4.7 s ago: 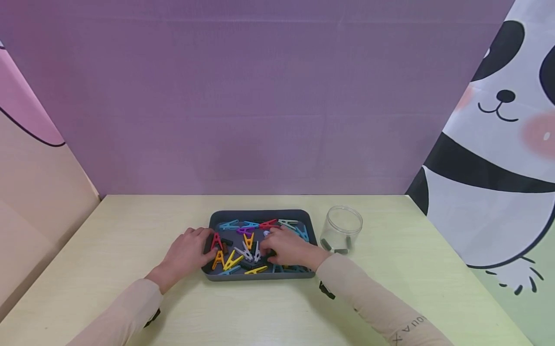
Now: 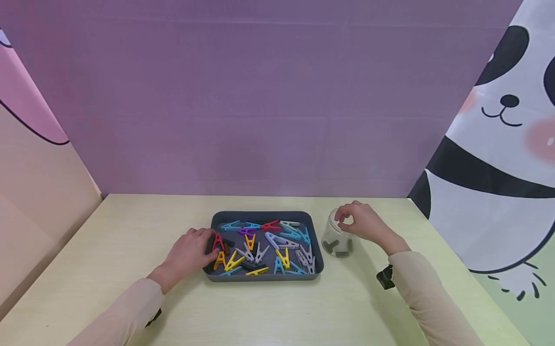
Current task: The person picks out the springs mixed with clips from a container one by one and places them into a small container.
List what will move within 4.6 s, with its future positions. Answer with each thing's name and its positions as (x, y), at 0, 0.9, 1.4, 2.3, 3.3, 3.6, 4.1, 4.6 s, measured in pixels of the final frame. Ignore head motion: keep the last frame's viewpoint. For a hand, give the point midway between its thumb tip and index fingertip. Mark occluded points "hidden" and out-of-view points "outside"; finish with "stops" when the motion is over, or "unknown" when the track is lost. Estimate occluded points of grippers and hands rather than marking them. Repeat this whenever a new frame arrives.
right hand: (346, 222) (339, 211) (320, 224) (291, 249) (276, 259) stops

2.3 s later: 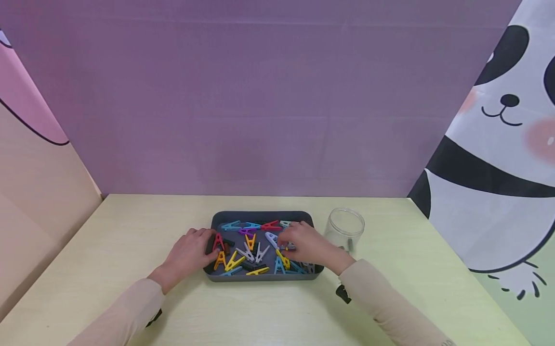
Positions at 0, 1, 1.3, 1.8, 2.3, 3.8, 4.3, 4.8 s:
small black spring: (259, 266) (259, 266) (260, 265) (260, 265) (260, 264) (277, 252) (282, 249) (293, 231)
right hand: (291, 249) (276, 259) (275, 260) (275, 261) (275, 261) (284, 254) (292, 244) (305, 228)

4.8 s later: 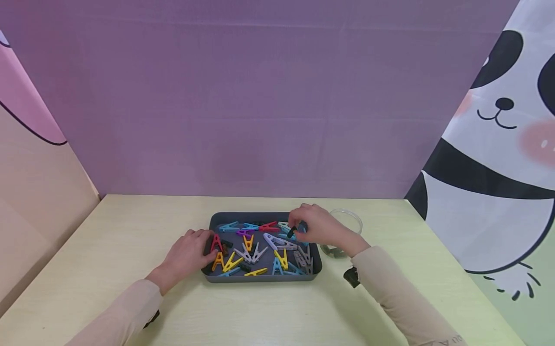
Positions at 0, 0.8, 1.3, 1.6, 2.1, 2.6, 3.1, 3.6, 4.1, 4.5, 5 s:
small black spring: (291, 232) (321, 213) (338, 210) (339, 217) (337, 224) (338, 226) (326, 238) stops
right hand: (303, 229) (330, 211) (348, 208) (349, 214) (346, 222) (346, 222) (346, 222) (344, 215) (324, 217) (307, 226) (289, 239)

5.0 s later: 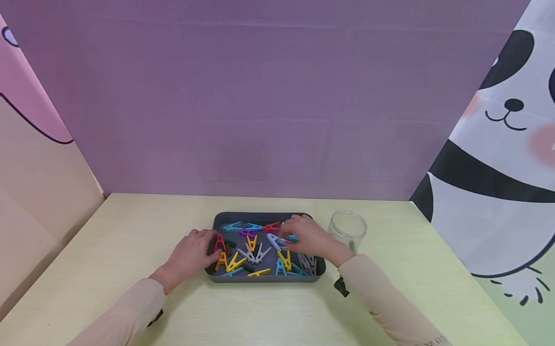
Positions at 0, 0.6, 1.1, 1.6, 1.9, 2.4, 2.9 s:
right hand: (292, 240) (279, 245) (271, 246) stops

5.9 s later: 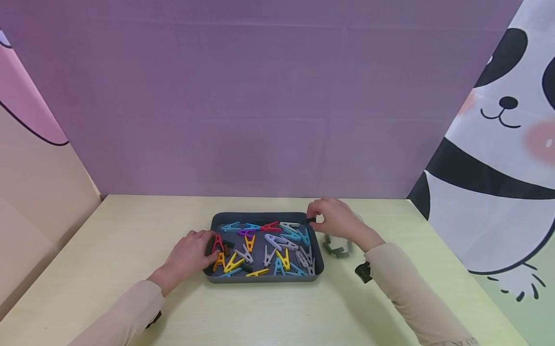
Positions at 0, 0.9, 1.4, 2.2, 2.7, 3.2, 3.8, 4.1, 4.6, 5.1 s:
small black spring: (311, 220) (339, 211) (342, 220) (341, 247) (341, 247) hidden hidden hidden hidden hidden
right hand: (319, 220) (349, 212) (352, 220) (350, 224) (350, 223) (346, 216) (329, 217) (318, 225) (302, 239) (288, 249)

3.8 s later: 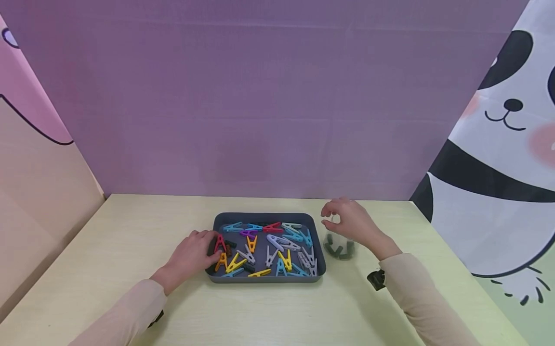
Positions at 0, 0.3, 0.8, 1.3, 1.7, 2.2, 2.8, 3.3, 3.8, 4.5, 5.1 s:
small black spring: (249, 268) (249, 268) (249, 268) (249, 268) (249, 268) (249, 268) (248, 266) (249, 265) (250, 265) (251, 264) (255, 258)
right hand: (332, 218) (320, 226) (304, 240) (290, 249) (279, 257) (265, 260) (261, 264) (260, 265) (261, 265) (261, 264) (264, 259)

